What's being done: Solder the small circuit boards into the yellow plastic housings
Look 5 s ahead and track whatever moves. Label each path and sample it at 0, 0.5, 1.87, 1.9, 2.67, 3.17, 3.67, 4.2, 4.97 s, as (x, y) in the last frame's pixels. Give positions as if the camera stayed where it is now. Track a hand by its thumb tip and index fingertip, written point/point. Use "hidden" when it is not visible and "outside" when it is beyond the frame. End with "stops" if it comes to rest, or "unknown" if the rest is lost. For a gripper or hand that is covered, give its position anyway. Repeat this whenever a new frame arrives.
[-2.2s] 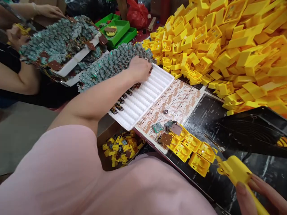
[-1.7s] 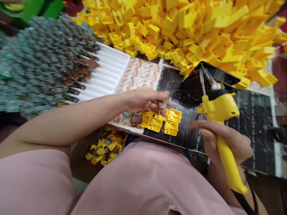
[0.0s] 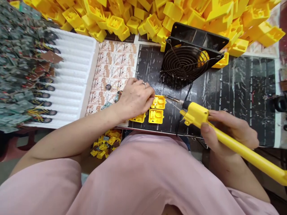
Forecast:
yellow soldering gun: (209, 127) (192, 128) (201, 131) (201, 131) hidden hidden hidden (217, 115) (232, 124)
small wired circuit board: (52, 57) (52, 57) (52, 57) (52, 57) (52, 57) (75, 60) (109, 63) (179, 117) (181, 126)
left hand: (152, 94)/(149, 98) (152, 95)/(149, 98) (153, 99)/(148, 103) (153, 99)/(148, 103) (153, 101)/(151, 106) (73, 59)/(66, 63) (97, 66)/(110, 66) (165, 117)/(173, 101) (164, 122)/(167, 108)
right hand: (196, 123)/(204, 115) (179, 124)/(185, 129) (187, 129)/(191, 131) (186, 129)/(190, 132) unknown

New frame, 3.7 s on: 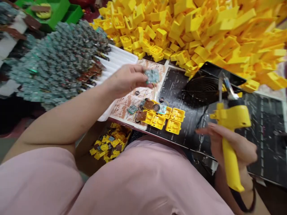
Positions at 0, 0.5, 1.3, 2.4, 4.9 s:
yellow soldering gun: hidden (241, 132) (253, 140) (236, 139) hidden
small wired circuit board: (152, 76) (208, 129) (208, 138) (200, 134) hidden
left hand: (147, 78)/(153, 79) (190, 126)/(196, 116) (190, 131)/(192, 119) (193, 129)/(192, 122) (168, 124)/(162, 126)

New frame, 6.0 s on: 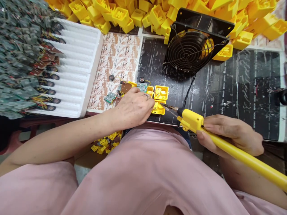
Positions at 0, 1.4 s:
right hand: (197, 130)/(204, 121) (199, 125)/(216, 114)

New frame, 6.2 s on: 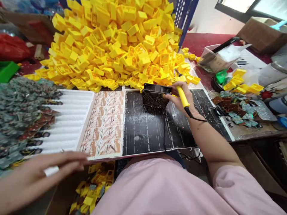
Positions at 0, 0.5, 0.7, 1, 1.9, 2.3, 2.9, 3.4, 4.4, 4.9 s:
yellow soldering gun: (182, 96) (233, 123) (238, 127) (233, 125) (234, 129) (236, 134) (274, 150) (285, 155) (255, 126) (243, 114)
black square fan: (157, 97) (193, 116) (197, 117) (196, 120) (197, 118) (196, 123) (216, 128) (224, 128) (207, 114) (199, 107)
yellow plastic housing: hidden hidden hidden hidden (197, 110) (197, 110) (197, 110) (197, 110) (198, 111) (150, 105)
left hand: (72, 169)/(88, 158) (185, 85)/(185, 85) (201, 83)/(201, 78) (194, 83)/(190, 79) (156, 105)/(156, 102) (161, 101)/(159, 96) (165, 112)/(168, 109) (189, 100)/(189, 93) (191, 113)/(202, 106) (153, 107)/(155, 98)
right hand: (163, 95)/(172, 87) (204, 123)/(220, 119) (208, 127)/(223, 124) (207, 128)/(221, 124) (204, 128)/(221, 121) (203, 135)/(223, 130) (228, 136)/(262, 141) (229, 140)/(277, 145) unknown

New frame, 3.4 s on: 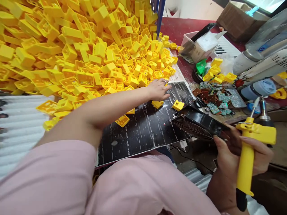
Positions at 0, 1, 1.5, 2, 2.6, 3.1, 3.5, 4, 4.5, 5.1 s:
yellow soldering gun: (249, 146) (225, 120) (215, 109) (172, 89) (140, 125) (142, 126) (142, 132) (129, 120) (137, 115) (120, 124)
black square fan: (200, 124) (183, 111) (176, 104) (147, 91) (143, 93) stops
yellow plastic housing: (178, 106) (179, 106) (120, 108) (110, 148) (109, 146) (108, 147) (114, 148) (112, 151) stops
yellow plastic housing: hidden hidden hidden (119, 130) (133, 127) (135, 133) (133, 140) (125, 147) stops
yellow plastic housing: hidden hidden hidden (115, 128) (115, 128) (115, 128) (115, 128) (111, 134) (122, 129) (104, 141)
yellow plastic housing: hidden hidden hidden (107, 125) (107, 125) (107, 125) (107, 125) (108, 124) (117, 127) (122, 128)
left hand: (169, 95)/(170, 87) (172, 109)/(183, 101) (122, 111)/(126, 99) (108, 152)/(112, 142) (95, 128)/(99, 117) (110, 153)/(111, 140) (111, 141)/(108, 136) (108, 132)/(108, 121) (119, 132)/(114, 127) (83, 140)/(84, 136)

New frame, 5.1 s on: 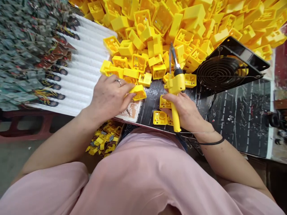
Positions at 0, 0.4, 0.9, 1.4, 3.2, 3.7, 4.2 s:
yellow soldering gun: (175, 94) (178, 92) (189, 102) (201, 104) hidden hidden (221, 114)
yellow plastic housing: (168, 100) (173, 102) (180, 105) stops
yellow plastic housing: (138, 93) (142, 106) (144, 107) (147, 113) stops
yellow plastic housing: (145, 79) (145, 79) (145, 79) (148, 78) (155, 98) stops
left hand: (133, 92)/(132, 89) (147, 107)/(145, 91) (141, 114)/(145, 100) (146, 81)/(144, 83) (71, 64)/(71, 59) (84, 53)/(70, 42) outside
right hand: (164, 107)/(163, 98) (167, 104)/(164, 95) (170, 127)/(175, 104) (176, 116)/(185, 105) unknown

